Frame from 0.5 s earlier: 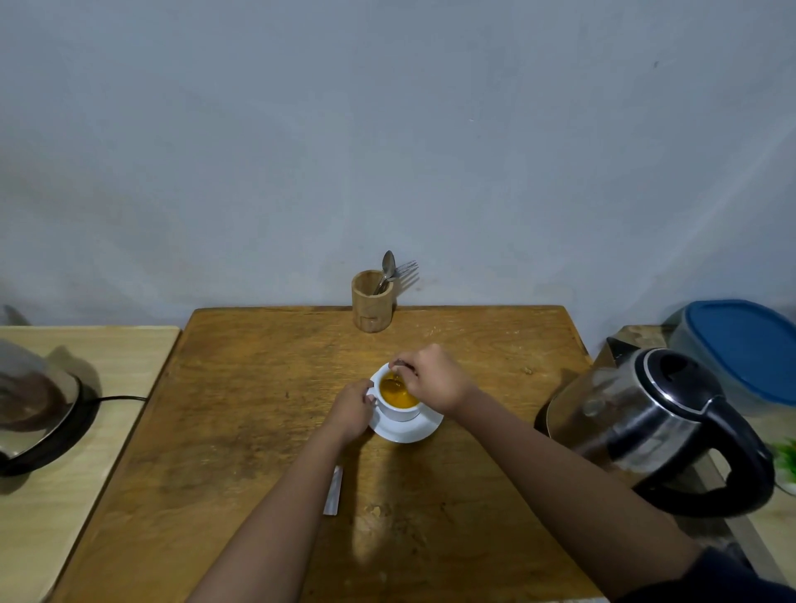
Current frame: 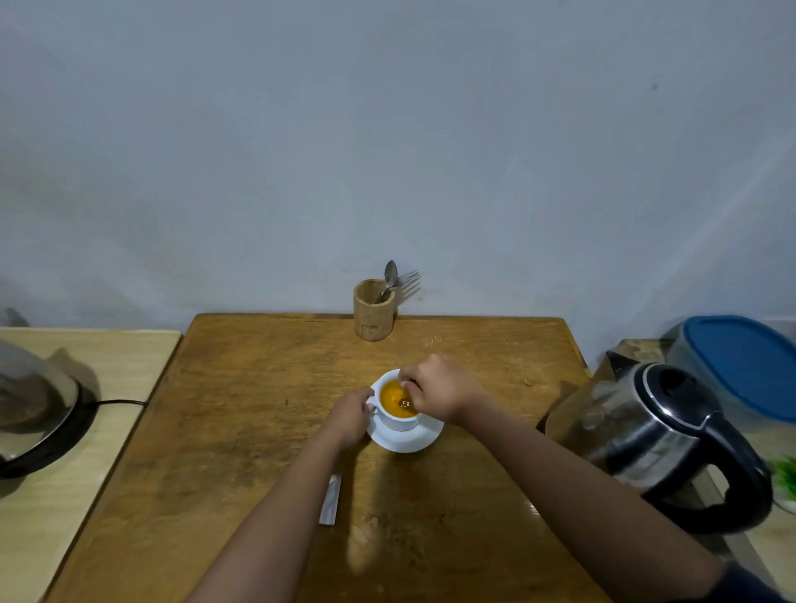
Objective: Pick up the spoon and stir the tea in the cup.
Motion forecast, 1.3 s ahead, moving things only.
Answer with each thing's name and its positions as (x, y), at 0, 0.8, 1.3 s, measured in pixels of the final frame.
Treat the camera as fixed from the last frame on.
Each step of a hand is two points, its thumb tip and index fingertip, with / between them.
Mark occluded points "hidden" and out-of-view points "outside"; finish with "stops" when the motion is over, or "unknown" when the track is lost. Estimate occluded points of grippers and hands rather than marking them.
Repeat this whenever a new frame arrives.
metal spoon: (407, 393) (423, 360) (480, 376)
right hand: (405, 378)/(400, 378) (426, 343)/(420, 346) (519, 386)/(517, 381)

